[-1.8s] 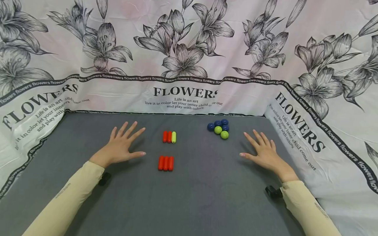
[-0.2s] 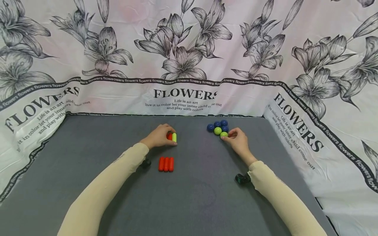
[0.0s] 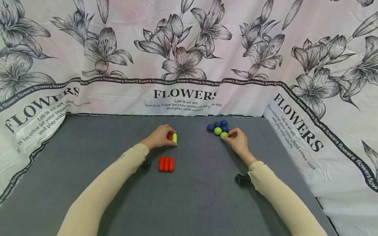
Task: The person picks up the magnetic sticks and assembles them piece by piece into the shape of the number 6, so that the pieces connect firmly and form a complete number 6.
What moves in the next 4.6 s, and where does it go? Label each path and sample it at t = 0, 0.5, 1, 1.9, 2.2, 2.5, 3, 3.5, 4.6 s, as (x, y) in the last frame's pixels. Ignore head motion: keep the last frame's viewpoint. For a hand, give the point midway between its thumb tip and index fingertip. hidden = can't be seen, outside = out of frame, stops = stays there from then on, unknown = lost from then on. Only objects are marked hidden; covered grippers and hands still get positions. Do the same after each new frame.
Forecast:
lime green magnetic stick: (175, 138) (183, 139) (188, 142) (195, 150) (199, 151) (200, 152) (202, 155) stops
lime green ball: (224, 136) (225, 139) (220, 143) (209, 150) (210, 151) (210, 152) (213, 153) stops
left hand: (180, 139) (187, 140) (193, 143) (199, 152) (202, 153) (203, 154) (206, 149) (214, 132) (222, 131)
right hand: (228, 136) (228, 137) (222, 142) (211, 149) (211, 150) (211, 151) (214, 152) stops

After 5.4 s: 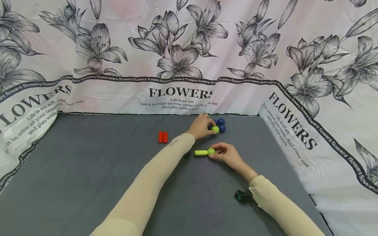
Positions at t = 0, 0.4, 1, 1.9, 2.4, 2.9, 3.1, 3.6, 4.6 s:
lime green ball: (215, 130) (213, 129) (200, 136) (189, 148) (190, 152) stops
left hand: (218, 129) (217, 129) (205, 136) (193, 149) (194, 152) (194, 153) (194, 153) (187, 150) (162, 162)

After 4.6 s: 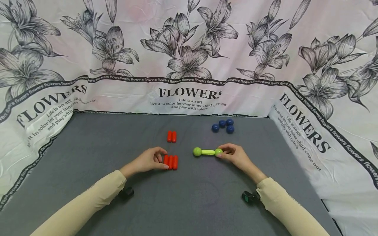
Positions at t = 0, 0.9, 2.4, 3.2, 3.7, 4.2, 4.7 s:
red magnetic stick: (166, 162) (164, 159) (189, 158) (196, 163) stops
left hand: (171, 160) (169, 160) (194, 156) (199, 161) stops

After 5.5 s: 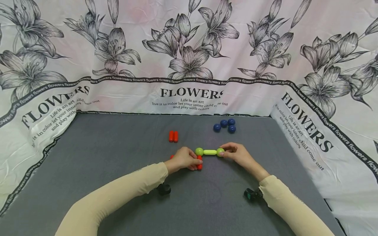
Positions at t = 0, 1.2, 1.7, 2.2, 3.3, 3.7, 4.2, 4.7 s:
dark blue ball: (217, 128) (217, 128) (217, 128) (217, 128) (214, 135) (212, 152) (203, 175) (201, 176)
right hand: (222, 150) (222, 123) (220, 125) (220, 126) (218, 134) (215, 152) (206, 173) (204, 174)

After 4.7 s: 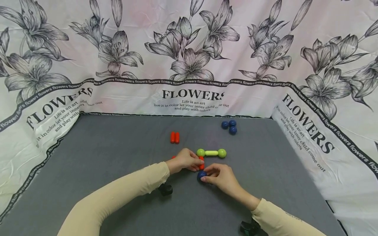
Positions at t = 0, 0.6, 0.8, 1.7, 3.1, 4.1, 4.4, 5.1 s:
red magnetic stick: hidden hidden hidden (173, 167) (174, 163) (173, 163) (172, 164) (193, 184)
left hand: (205, 163) (205, 163) (205, 163) (200, 156) (178, 158) (178, 160) (178, 160) (199, 180)

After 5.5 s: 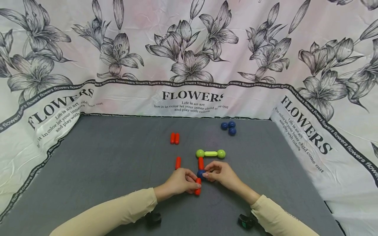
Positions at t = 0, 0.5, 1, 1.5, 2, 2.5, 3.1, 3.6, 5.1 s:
right hand: (206, 172) (206, 172) (206, 172) (206, 172) (206, 172) (221, 152) (238, 131) (235, 130) (234, 136)

